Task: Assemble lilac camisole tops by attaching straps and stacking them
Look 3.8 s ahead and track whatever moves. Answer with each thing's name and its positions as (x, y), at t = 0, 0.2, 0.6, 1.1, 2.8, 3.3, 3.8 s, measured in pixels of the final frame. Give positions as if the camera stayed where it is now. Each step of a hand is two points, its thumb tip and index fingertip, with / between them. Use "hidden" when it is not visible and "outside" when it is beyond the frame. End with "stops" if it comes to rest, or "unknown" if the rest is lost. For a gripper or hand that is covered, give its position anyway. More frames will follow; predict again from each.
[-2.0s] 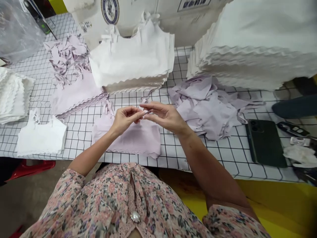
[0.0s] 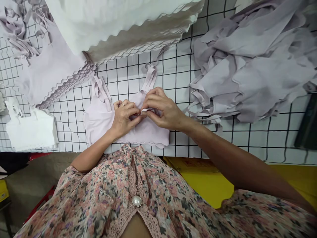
lilac camisole top: (130, 127) (129, 127) (129, 127) (128, 126) (116, 142) stops
right hand: (143, 112)/(143, 115) (144, 110)/(142, 113) (147, 78)/(146, 85) (143, 66)/(142, 70) unknown

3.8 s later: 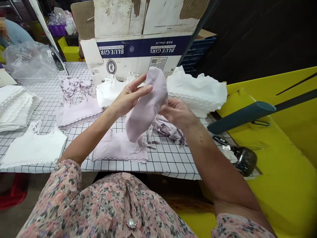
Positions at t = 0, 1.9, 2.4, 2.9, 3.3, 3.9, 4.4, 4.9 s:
lilac camisole top: (148, 104) (131, 90) (123, 115) (123, 88) (122, 130) (125, 145) (121, 146) (122, 147)
left hand: (149, 84)/(152, 74) (99, 82)/(96, 81) (99, 106)/(94, 103) (89, 79)/(87, 76) (93, 139)/(98, 137) (98, 150)/(106, 146) (99, 133)/(102, 130) (104, 126)/(104, 127)
right hand: (166, 100)/(157, 103) (152, 78)/(160, 77) (140, 109)/(147, 108) (146, 91)/(149, 89) (147, 133)/(145, 136) (141, 161)/(138, 148) (136, 150)/(133, 137) (112, 121)/(107, 123)

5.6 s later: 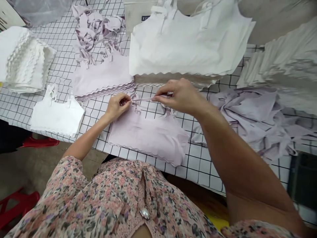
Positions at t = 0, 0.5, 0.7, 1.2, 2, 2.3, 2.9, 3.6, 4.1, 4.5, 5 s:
lilac camisole top: (148, 134) (146, 140) (149, 143) (148, 143) (147, 139) (148, 139) stops
left hand: (129, 103)/(129, 104) (140, 120)/(145, 122) (140, 120)/(143, 122) (140, 118)/(142, 121) (141, 120)/(138, 120) (144, 121)/(141, 121) (141, 119)/(138, 121) (140, 125)/(134, 123) (138, 125)/(134, 127) stops
right hand: (148, 98)/(154, 102) (141, 132)/(140, 130) (138, 131)/(139, 128) (133, 137)/(137, 135) (143, 114)/(146, 118) (144, 112)/(145, 115) (140, 117)/(139, 113) (142, 120)/(142, 123) (138, 121)/(138, 125) stops

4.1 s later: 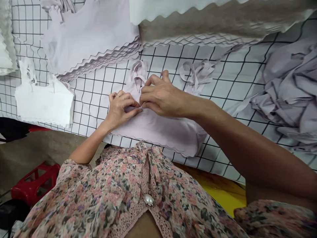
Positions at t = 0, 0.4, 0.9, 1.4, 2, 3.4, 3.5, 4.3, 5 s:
lilac camisole top: (156, 127) (156, 127) (155, 127) (155, 128) (155, 125) (152, 118) (151, 117) (156, 120) (154, 118)
left hand: (141, 108)/(136, 110) (141, 109)/(136, 111) (141, 109)/(136, 111) (141, 109)/(136, 112) (140, 110)/(134, 112) (171, 65)/(178, 61) (170, 62)/(177, 53) (198, 80)/(196, 87) (183, 91)/(190, 90)
right hand: (141, 103)/(141, 108) (143, 103)/(144, 110) (143, 103)/(143, 110) (139, 103)/(142, 110) (136, 97)/(142, 100) (189, 77)/(190, 84) (184, 74)/(187, 79) (210, 79)/(198, 68) (209, 85)/(197, 84)

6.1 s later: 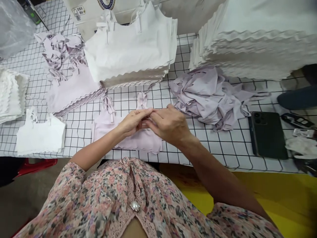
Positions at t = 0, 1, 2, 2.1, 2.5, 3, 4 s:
left hand: (154, 107)/(154, 115) (149, 122)/(147, 124) (139, 126)/(137, 125) (140, 126)/(137, 126) (140, 126)/(139, 127) (140, 127)/(138, 128) (138, 128)/(135, 128)
right hand: (145, 118)/(151, 122) (155, 111)/(158, 110) (145, 118)/(146, 121) (144, 118)/(145, 122) (143, 121)/(143, 125) (142, 122)/(144, 126) (139, 92)/(145, 99)

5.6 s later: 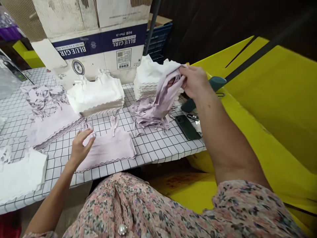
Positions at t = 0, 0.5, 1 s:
lilac camisole top: hidden (149, 85) (115, 80)
left hand: (95, 137)/(95, 132) (139, 111)/(137, 104) (118, 100)/(114, 93)

